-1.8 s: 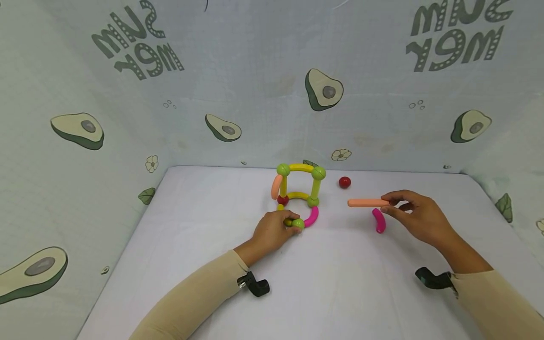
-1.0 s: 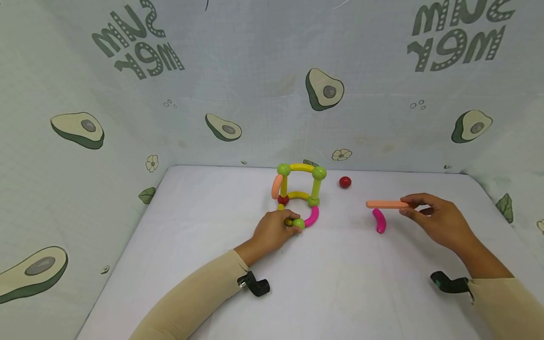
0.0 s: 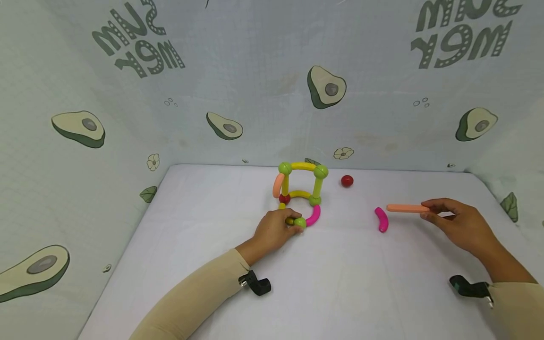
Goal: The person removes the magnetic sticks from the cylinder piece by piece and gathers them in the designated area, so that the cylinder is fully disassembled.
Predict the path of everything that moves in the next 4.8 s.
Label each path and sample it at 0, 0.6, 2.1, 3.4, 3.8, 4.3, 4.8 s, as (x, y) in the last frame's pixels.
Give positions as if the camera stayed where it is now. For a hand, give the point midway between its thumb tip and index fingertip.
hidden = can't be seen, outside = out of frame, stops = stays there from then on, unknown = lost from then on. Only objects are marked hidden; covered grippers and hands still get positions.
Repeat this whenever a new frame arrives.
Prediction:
straight peach magnetic stick: (408, 209) (413, 214) (411, 222) stops
curved peach magnetic stick: (277, 184) (277, 184) (277, 184) (277, 184) (278, 188) (281, 194) (286, 201)
green magnetic ball: (285, 168) (285, 168) (285, 168) (285, 168) (284, 170) (283, 176) (285, 183)
left hand: (313, 226) (312, 226) (309, 226) (294, 204) (296, 205) (294, 212) (297, 219)
right hand: (435, 212) (439, 217) (434, 218) (338, 224) (328, 231) (329, 229) (332, 224)

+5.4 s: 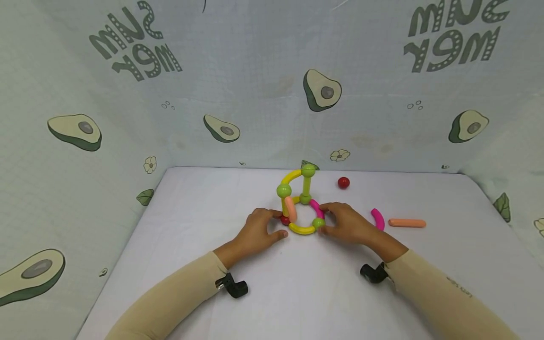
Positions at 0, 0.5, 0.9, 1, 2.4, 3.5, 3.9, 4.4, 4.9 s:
curved peach magnetic stick: (292, 209) (302, 211) (305, 213) (305, 213) (308, 217) (327, 212) (340, 212) (353, 212) (362, 215)
green magnetic ball: (284, 191) (289, 196) (291, 199) stops
left hand: (295, 226) (298, 232) (299, 234) (298, 232) (310, 202) stops
right hand: (330, 220) (333, 217) (334, 215) (334, 213) (316, 219) (334, 217) (349, 215) (361, 215) (371, 217)

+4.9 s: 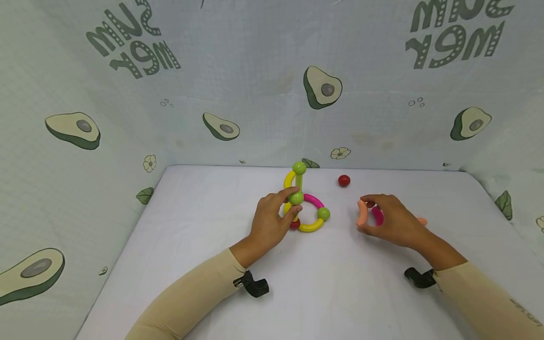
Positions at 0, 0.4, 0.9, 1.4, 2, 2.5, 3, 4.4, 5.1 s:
curved peach magnetic stick: (363, 213) (368, 216) (371, 218) (371, 219) (369, 227) (369, 227) (369, 227) hidden hidden
left hand: (311, 201) (311, 201) (311, 201) (310, 201) (295, 192) (297, 187) (301, 190) (301, 195) (299, 195)
right hand: (372, 215) (377, 220) (379, 222) (379, 222) (362, 202) (337, 187) (315, 178) (304, 180) (303, 180)

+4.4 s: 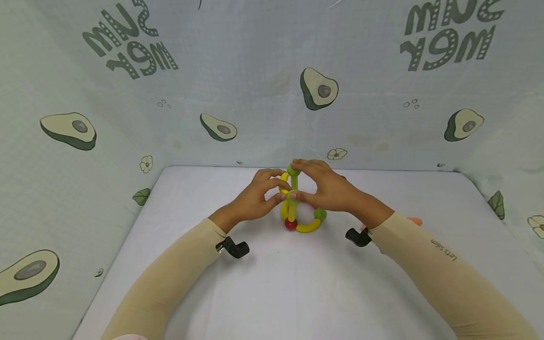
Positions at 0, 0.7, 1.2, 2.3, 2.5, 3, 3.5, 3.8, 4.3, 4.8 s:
curved yellow magnetic stick: (283, 180) (280, 182) (277, 182) (253, 201) (247, 204) (236, 209) (226, 211) stops
left hand: (298, 195) (296, 195) (293, 196) (265, 203) (260, 207) (247, 210) (238, 212) (235, 214) stops

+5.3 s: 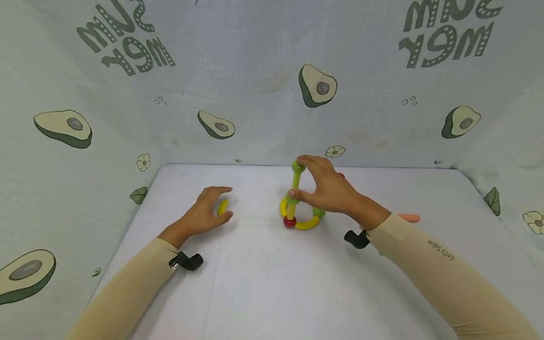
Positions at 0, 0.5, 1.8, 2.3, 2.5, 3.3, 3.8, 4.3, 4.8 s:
green magnetic ball: (292, 196) (292, 196) (292, 196) (293, 196) (296, 193) (330, 179) (343, 175) (354, 173) (354, 179)
left hand: (241, 203) (286, 206) (303, 209) stops

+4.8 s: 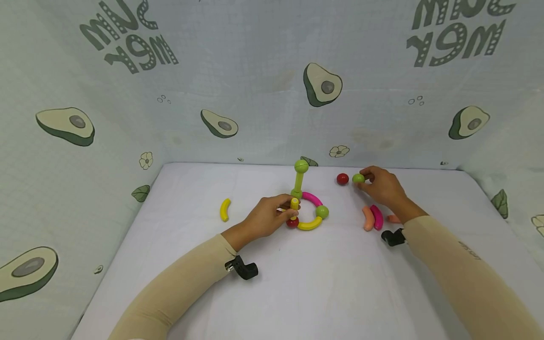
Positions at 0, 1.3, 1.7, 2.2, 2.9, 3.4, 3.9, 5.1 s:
green magnetic ball: (301, 166) (301, 166) (301, 166) (301, 166) (300, 167) (299, 167) (314, 162) (369, 167)
left hand: (308, 211) (308, 211) (299, 191) (303, 180) (311, 182) stops
right hand: (371, 180) (370, 177) (358, 167) (328, 170) (310, 170) (309, 168) (323, 161) (382, 168)

